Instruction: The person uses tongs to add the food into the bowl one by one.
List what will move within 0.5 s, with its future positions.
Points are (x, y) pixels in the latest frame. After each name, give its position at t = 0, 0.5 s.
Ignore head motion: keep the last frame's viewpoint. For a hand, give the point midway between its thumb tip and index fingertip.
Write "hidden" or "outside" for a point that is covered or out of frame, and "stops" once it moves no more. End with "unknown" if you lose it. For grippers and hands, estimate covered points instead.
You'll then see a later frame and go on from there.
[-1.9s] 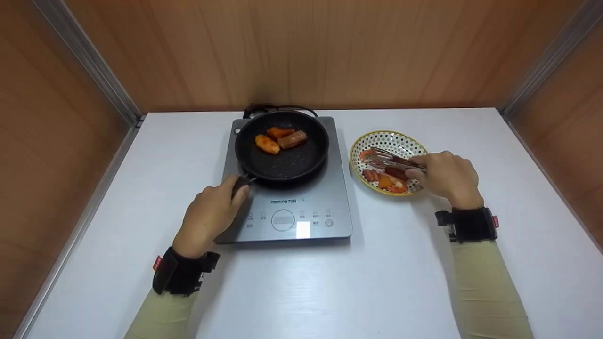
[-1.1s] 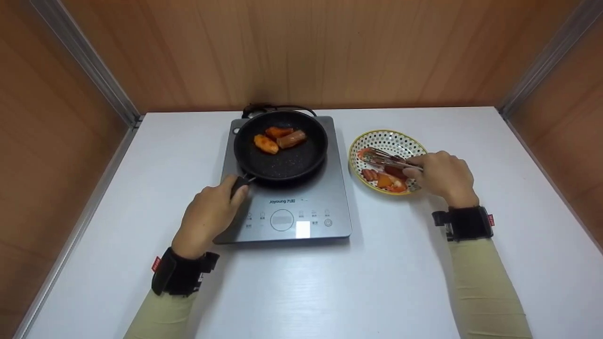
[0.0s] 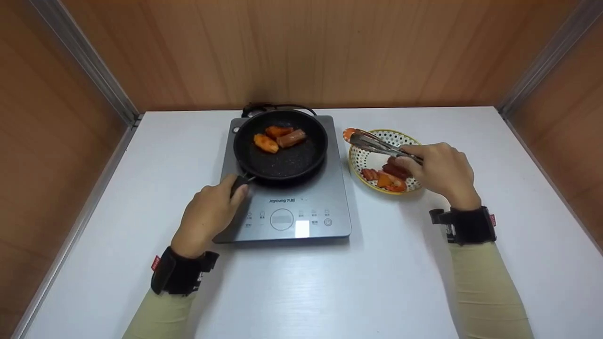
metal tongs: (382, 147) (359, 148)
orange shrimp: (351, 136) (325, 135)
right hand: (395, 155) (371, 158)

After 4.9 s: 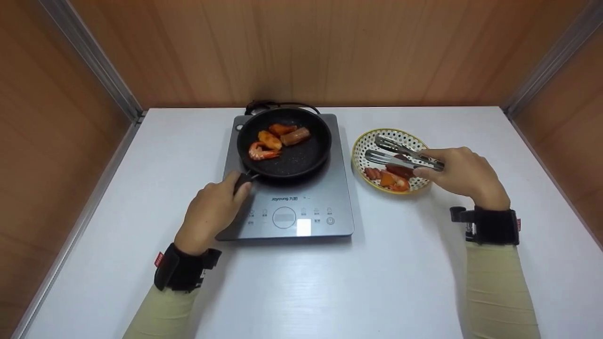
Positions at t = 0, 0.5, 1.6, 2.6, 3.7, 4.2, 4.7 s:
metal tongs: (405, 156) (405, 167) (397, 168) (394, 166) (374, 145) (355, 148) (326, 148)
small streaky pork piece: (372, 173) (372, 173) (372, 173) (372, 164) (348, 136) (326, 137) (301, 144)
right hand: (411, 162) (414, 174) (405, 175) (402, 172) (387, 153) (366, 158) (335, 152)

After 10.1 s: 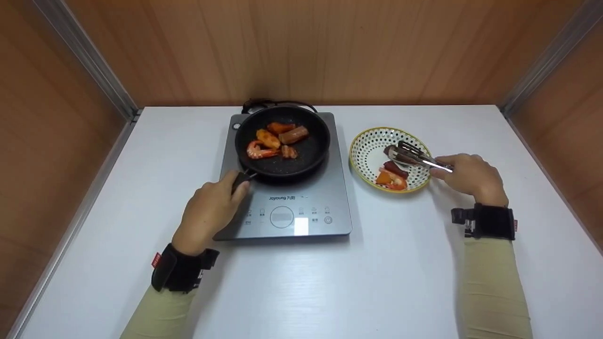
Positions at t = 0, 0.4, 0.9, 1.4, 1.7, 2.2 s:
metal tongs: (419, 158) (419, 157) (414, 147) (385, 144) (365, 140) (326, 135)
brown meat slab: (397, 153) (396, 153) (389, 140) (357, 134) (334, 130) (306, 135)
right hand: (426, 166) (424, 163) (422, 155) (396, 151) (377, 148) (342, 145)

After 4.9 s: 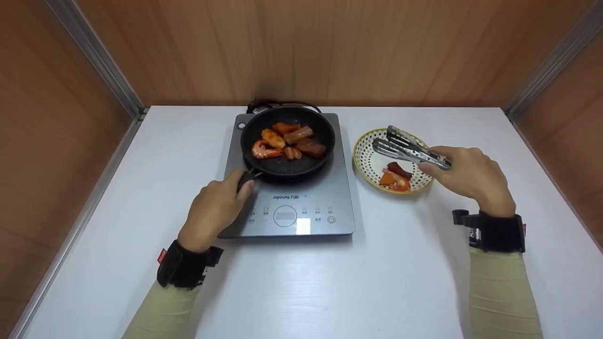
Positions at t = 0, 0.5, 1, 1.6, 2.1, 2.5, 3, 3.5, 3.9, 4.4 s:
metal tongs: (411, 152) (431, 162) (426, 168) (424, 167) (422, 167) (424, 165) (424, 163) (413, 151) (371, 148) (307, 156)
dark red meat strip: (399, 170) (399, 170) (399, 170) (399, 170) (402, 167) (405, 165) (406, 162) (393, 148) (351, 144) (289, 154)
right hand: (418, 157) (438, 171) (434, 177) (432, 178) (430, 178) (430, 175) (430, 172) (421, 161) (384, 158) (325, 163)

